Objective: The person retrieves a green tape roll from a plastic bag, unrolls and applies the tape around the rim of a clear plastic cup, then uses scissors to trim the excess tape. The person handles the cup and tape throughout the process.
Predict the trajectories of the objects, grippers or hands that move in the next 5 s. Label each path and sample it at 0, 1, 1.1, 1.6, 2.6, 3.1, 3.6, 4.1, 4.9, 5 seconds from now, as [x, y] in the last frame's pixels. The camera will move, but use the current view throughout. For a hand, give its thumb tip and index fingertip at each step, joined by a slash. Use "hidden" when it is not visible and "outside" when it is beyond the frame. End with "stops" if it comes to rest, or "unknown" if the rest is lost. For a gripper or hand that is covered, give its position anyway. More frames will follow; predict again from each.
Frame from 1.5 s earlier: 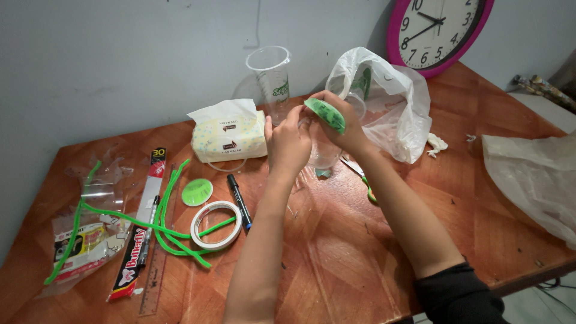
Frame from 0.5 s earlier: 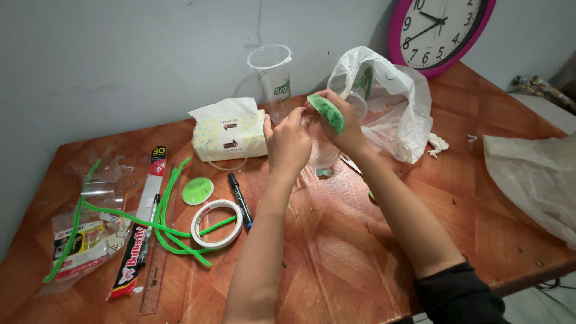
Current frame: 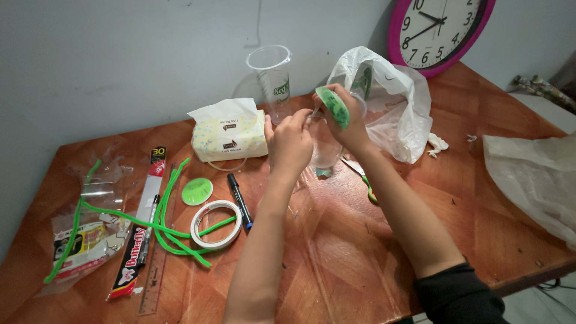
clear plastic cup with green-edged rim: [321, 144] [311, 139] [307, 139] [290, 135] [316, 146] [322, 152] [318, 148] [311, 141] stops
green plastic seal film: [334, 106] [356, 92] [340, 107] [325, 173] stops
left hand: [307, 121]/[310, 111] [293, 115]/[295, 111] [289, 114]/[291, 110] [274, 110]/[275, 109] [304, 121]/[304, 118] [311, 124]/[311, 123] [304, 121]/[306, 121] [294, 116]/[294, 117] stops
right hand: [318, 100]/[318, 96] [338, 101]/[338, 99] [334, 117]/[337, 111] [338, 155]/[339, 150] [323, 111]/[316, 107] [325, 122]/[320, 115] [317, 117]/[317, 107] [309, 109]/[305, 101] [309, 111]/[306, 105] [312, 112]/[308, 105]

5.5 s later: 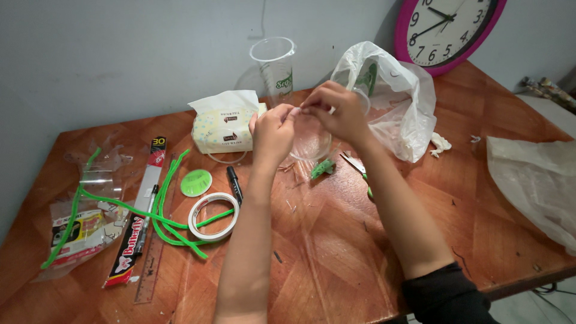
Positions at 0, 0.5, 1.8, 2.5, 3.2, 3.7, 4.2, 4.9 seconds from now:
clear plastic cup with green-edged rim: [309, 138] [305, 138] [303, 132] [294, 134] [307, 148] [295, 156] [290, 160] [289, 126]
left hand: [296, 110]/[296, 112] [292, 109]/[296, 114] [286, 106]/[285, 109] [272, 105]/[270, 109] [274, 91]/[271, 97] [290, 107]/[291, 106] [300, 112]/[290, 119] [304, 122]/[278, 96]
right hand: [304, 111]/[306, 104] [304, 108]/[304, 109] [315, 104]/[316, 100] [308, 114]/[306, 93] [304, 113]/[300, 107] [308, 109]/[311, 105] [313, 116]/[311, 115] [328, 96]/[325, 82]

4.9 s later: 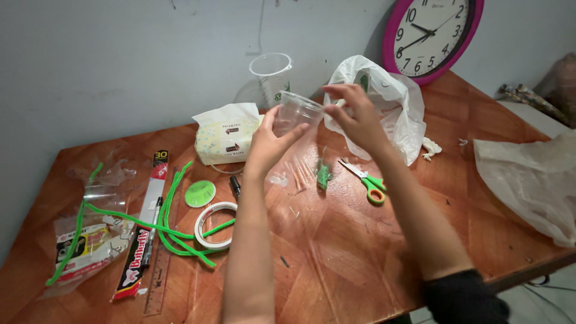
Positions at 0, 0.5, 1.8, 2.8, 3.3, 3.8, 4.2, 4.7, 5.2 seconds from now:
clear plastic cup with green-edged rim: [292, 133] [279, 130] [324, 106] [350, 83] [350, 70] [343, 62] [337, 54] [332, 47] [329, 41]
clear plastic cup with green logo: [275, 84] [275, 84] [275, 84] [278, 87] [295, 113] [298, 119] stops
left hand: [306, 129]/[279, 106] [293, 117]/[260, 102] [302, 118]/[268, 83] [295, 97]/[262, 85] [306, 128]/[278, 107] [309, 136]/[282, 110] stops
right hand: [327, 103]/[324, 91] [370, 187]/[371, 179] [323, 135]/[334, 88] [347, 115]/[363, 62] [358, 97]/[374, 40] [352, 85]/[341, 40] [351, 78]/[327, 43] [343, 60]/[314, 41] [335, 65]/[302, 55]

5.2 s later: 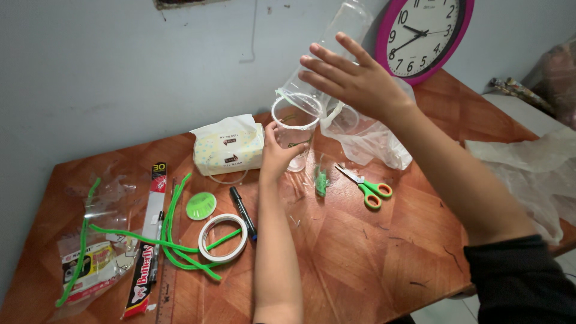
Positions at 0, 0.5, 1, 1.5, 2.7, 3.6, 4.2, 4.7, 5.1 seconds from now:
clear plastic cup with green-edged rim: [326, 56] [329, 58] [335, 69] [357, 87] [322, 61] [318, 61] [315, 60] [318, 60] [317, 75]
right hand: [333, 78]/[299, 70] [334, 81]/[308, 68] [342, 87]/[325, 64] [344, 116]/[374, 67] [333, 77]/[303, 63] [322, 81]/[294, 71] [322, 82]/[291, 74] [324, 83]/[294, 73] [326, 93]/[311, 64]

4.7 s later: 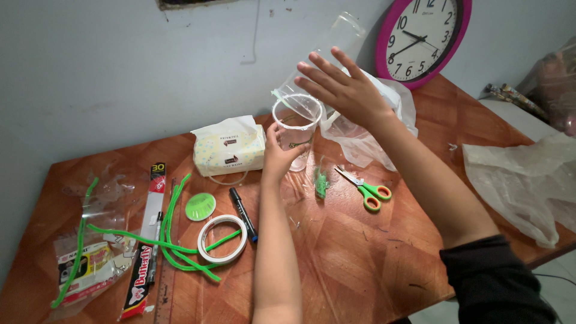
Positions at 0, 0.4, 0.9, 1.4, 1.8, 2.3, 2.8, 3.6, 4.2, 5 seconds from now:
clear plastic cup with green-edged rim: [320, 63] [318, 78] [365, 77] [395, 77] [397, 73] [398, 76] [361, 111] [295, 158] [291, 150] [282, 140]
clear plastic cup with green logo: [296, 131] [294, 130] [291, 124] [285, 104] [284, 100] [287, 99] [292, 95] stops
green and orange scissors: [363, 188] [363, 188] [363, 188] [363, 188] [363, 188] [363, 188] [363, 188] [363, 191] [362, 188] [374, 184]
left hand: [307, 146]/[280, 122] [306, 146]/[280, 122] [303, 140]/[272, 119] [300, 116]/[266, 104] [298, 107]/[263, 96] [302, 109]/[257, 93] [316, 124]/[306, 108] [309, 193]/[281, 131] [302, 184]/[277, 122] [301, 174]/[265, 114]
right hand: [325, 85]/[296, 75] [327, 95]/[313, 66] [351, 104]/[376, 61] [390, 94]/[401, 64] [393, 92]/[406, 60] [394, 96]/[406, 64] [360, 137]/[363, 94] [362, 186]/[368, 180] [371, 204]/[381, 191] [392, 196]/[391, 192]

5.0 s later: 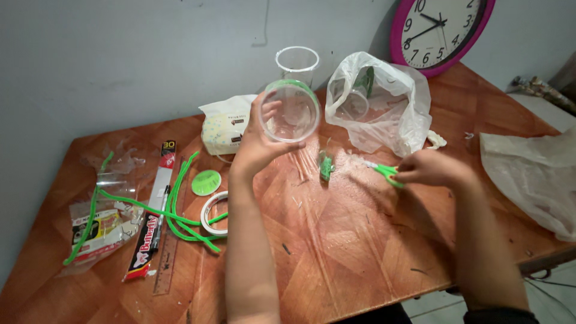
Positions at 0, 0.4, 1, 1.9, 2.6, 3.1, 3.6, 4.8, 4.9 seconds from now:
clear plastic cup with green-edged rim: [286, 114] [294, 119] [291, 113] [300, 118] [302, 119] [301, 118] [300, 118] stops
green and orange scissors: [382, 169] [373, 131] [344, 148] [346, 153] stops
left hand: [304, 149]/[270, 88] [309, 154]/[275, 94] [312, 135]/[269, 93] [321, 137]/[272, 110] [324, 137]/[278, 108] [323, 136]/[276, 107] [321, 136]/[275, 108] [320, 135]/[267, 108] [320, 136]/[267, 108]
right hand: [398, 179]/[398, 176] [371, 138]/[359, 144] [342, 166]/[339, 166] [349, 169]/[346, 170] [345, 171]/[344, 173] [343, 174]/[349, 175] [343, 172]/[347, 172] [346, 171]/[348, 170] [347, 172]/[347, 172]

